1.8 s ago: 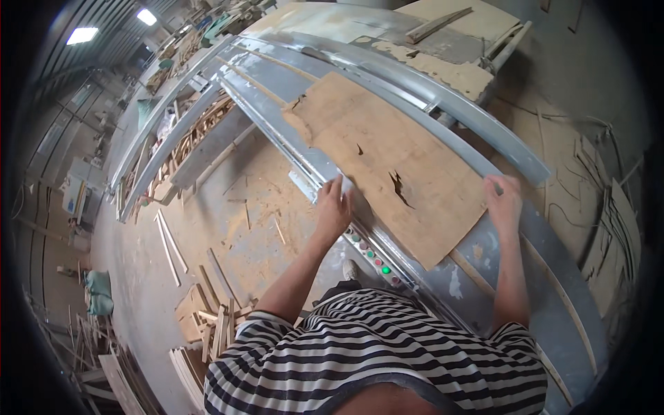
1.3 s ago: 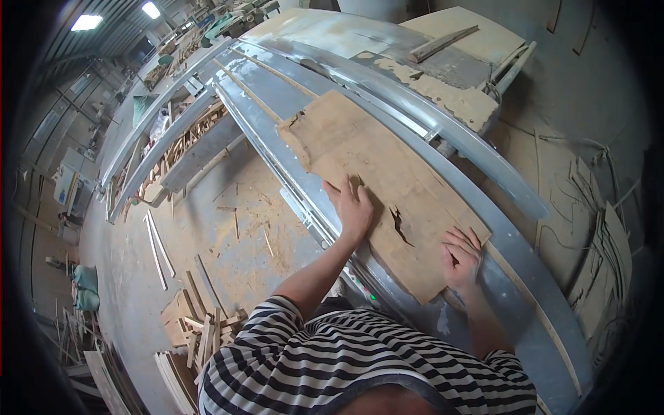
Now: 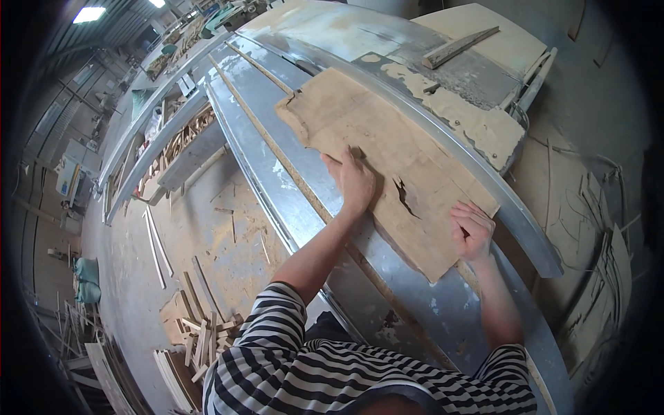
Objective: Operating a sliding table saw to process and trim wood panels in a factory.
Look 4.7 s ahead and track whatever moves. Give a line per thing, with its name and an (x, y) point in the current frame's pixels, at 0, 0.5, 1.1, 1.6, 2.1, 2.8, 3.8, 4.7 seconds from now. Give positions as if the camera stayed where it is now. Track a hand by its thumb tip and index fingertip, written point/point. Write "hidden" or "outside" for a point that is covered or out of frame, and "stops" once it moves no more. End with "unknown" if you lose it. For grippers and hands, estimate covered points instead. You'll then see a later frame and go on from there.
wide knotty wooden board: (389, 166) (387, 161) (371, 145) (351, 129) (338, 115) (319, 99) (305, 88) (297, 81)
metal sliding saw table: (368, 254) (353, 223) (337, 201) (326, 190) (329, 188) (318, 176) (308, 165) (314, 151)
left hand: (357, 156)/(347, 147) (274, 170)/(254, 168) (275, 174)/(259, 173) (276, 177)/(259, 175) (278, 177)/(259, 176) (277, 179)/(260, 177) (278, 181)/(261, 180) (312, 152)/(293, 124)
right hand: (456, 220)/(454, 215) (456, 212)/(453, 207) (436, 194)/(434, 189) (409, 168)/(409, 164) (387, 146)/(387, 145) (360, 122)/(362, 125) (336, 103)/(341, 107) (324, 94)/(327, 98)

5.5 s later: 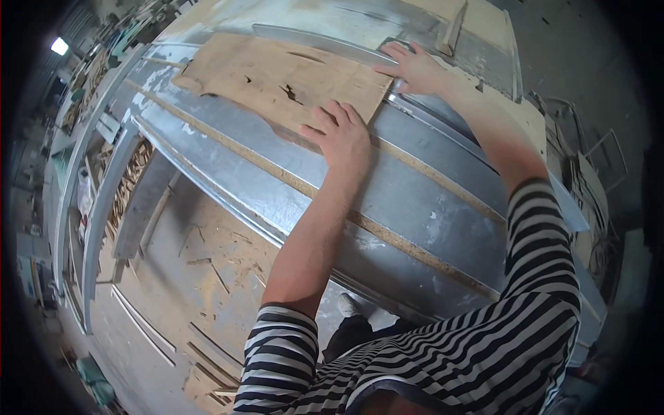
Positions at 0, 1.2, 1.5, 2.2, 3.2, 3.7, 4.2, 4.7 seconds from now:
wide knotty wooden board: (285, 83) (270, 83) (262, 81) (249, 76) (236, 73) (176, 106) (185, 103) (216, 133)
long pale wood strip: hidden hidden hidden hidden (224, 35) (219, 41) (206, 45) (260, 106)
metal sliding saw table: (306, 166) (282, 158) (274, 152) (258, 139) (241, 125) stops
left hand: (355, 130)/(338, 105) (341, 122)/(323, 96) (332, 119)/(313, 91) (312, 110)/(292, 84) (308, 110)/(294, 80) (169, 167)/(160, 154) (170, 153)/(172, 157) (218, 191)/(214, 197)
right hand: (403, 84)/(378, 67) (378, 82)/(350, 67) (366, 77)/(340, 62) (346, 70)/(318, 56) (278, 45)/(263, 36) (267, 54)/(264, 40) (238, 60)/(238, 45) (346, 166)/(338, 132)

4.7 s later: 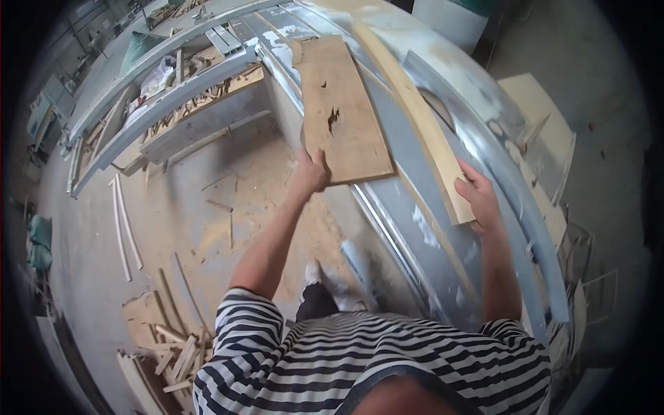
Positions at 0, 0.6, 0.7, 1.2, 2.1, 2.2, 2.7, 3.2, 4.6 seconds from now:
wide knotty wooden board: (340, 107) (415, 209) (415, 209) (415, 209) (415, 209) (431, 216) (435, 273) (541, 260) (547, 217)
long pale wood strip: (415, 112) (303, 255) (291, 269) (215, 369) hidden hidden hidden hidden hidden
left hand: (322, 150)/(309, 153) (341, 282)/(345, 273) (321, 291)/(320, 286) (216, 369)/(221, 365) (428, 294)/(406, 273) (439, 271)/(415, 263) (440, 331)/(426, 322) unknown
right hand: (454, 179)/(451, 157) (367, 319)/(361, 290) (373, 316)/(363, 302) (449, 247)/(454, 232) (458, 356)/(469, 344) (481, 363)/(490, 352) (481, 356)/(500, 330) unknown

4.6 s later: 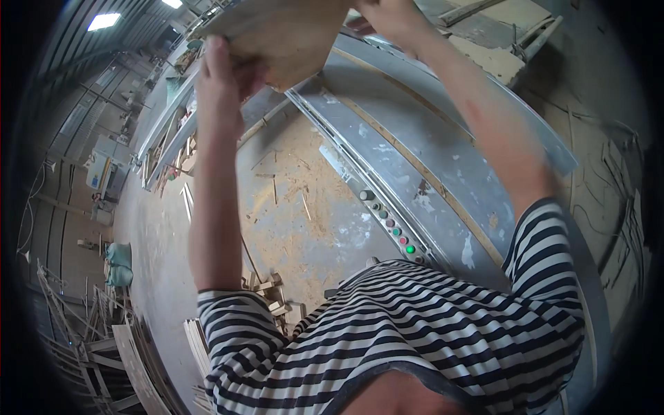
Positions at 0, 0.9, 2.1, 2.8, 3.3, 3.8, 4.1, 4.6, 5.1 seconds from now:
wide knotty wooden board: (280, 33) (373, 142) (367, 142) (385, 148) (362, 145) (366, 157) (403, 176) (426, 187) (417, 166)
metal sliding saw table: (425, 150) (425, 150) (425, 150) (491, 205) (468, 214) (484, 220) (499, 200) (499, 176) (388, 72)
left hand: (215, 41)/(237, 45) (401, 232)/(380, 187) (357, 168)/(343, 166) (337, 109)/(344, 114) (320, 112)/(326, 119) (330, 120)/(327, 126) (358, 134)/(359, 138) (376, 149)/(376, 151) (327, 131)/(323, 128)
right hand: outside (447, 179)/(455, 193) (495, 184)/(497, 194) (528, 390)/(531, 383) (533, 377)/(526, 387) (513, 380)/(534, 383) (547, 394)/(541, 399) (562, 391)/(560, 402) (523, 277)/(543, 264)

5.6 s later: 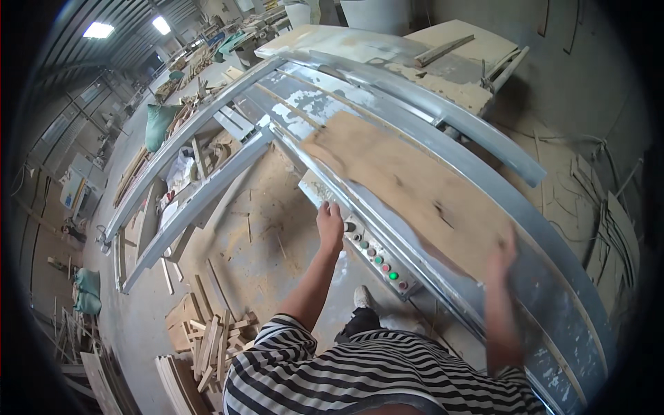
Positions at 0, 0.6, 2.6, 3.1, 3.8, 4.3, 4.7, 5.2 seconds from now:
wide knotty wooden board: (415, 189) (355, 126) (355, 126) (352, 126) (344, 107) (333, 85) (330, 86) (328, 83)
metal sliding saw table: (436, 166) (435, 190) (368, 173) (355, 164) (346, 150) (343, 140) (347, 144) (342, 146)
left hand: (333, 204)/(333, 203) (317, 149)/(319, 163) (294, 168)/(294, 172) (260, 172)/(250, 166) (260, 174)/(251, 168) (260, 175)/(250, 169) (260, 177)/(251, 171) (260, 171)/(248, 166)
right hand: (496, 238)/(506, 220) (540, 312)/(553, 309) unknown

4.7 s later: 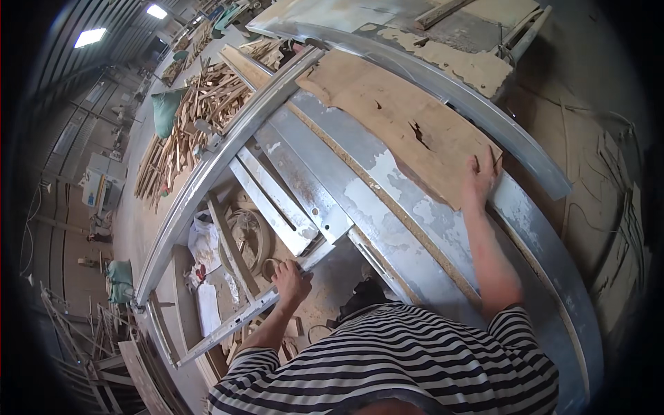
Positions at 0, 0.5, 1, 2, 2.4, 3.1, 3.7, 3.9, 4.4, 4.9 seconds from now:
wide knotty wooden board: (405, 119) (399, 117) (382, 117) (396, 134) (390, 132) (375, 116) (373, 120) (376, 119) (380, 126) (398, 125)
metal sliding saw table: (431, 218) (422, 217) (410, 235) (440, 237) stops
left hand: (310, 275)/(295, 267) (310, 267)/(289, 259) (300, 268)/(284, 262) (375, 121)/(369, 134) (369, 120)/(362, 134) (361, 111)/(357, 129) (360, 113)/(357, 129) (360, 115)/(359, 129) (361, 119)/(353, 130) (381, 117)/(376, 128)
right hand: (473, 159)/(487, 146) (469, 157)/(480, 145) (445, 179)/(448, 172) (495, 143)/(494, 160) (491, 140)/(490, 157) (445, 172)/(448, 169) (431, 201)/(433, 178) (432, 199)/(434, 178) (432, 200)/(431, 176) (448, 201)/(445, 173)

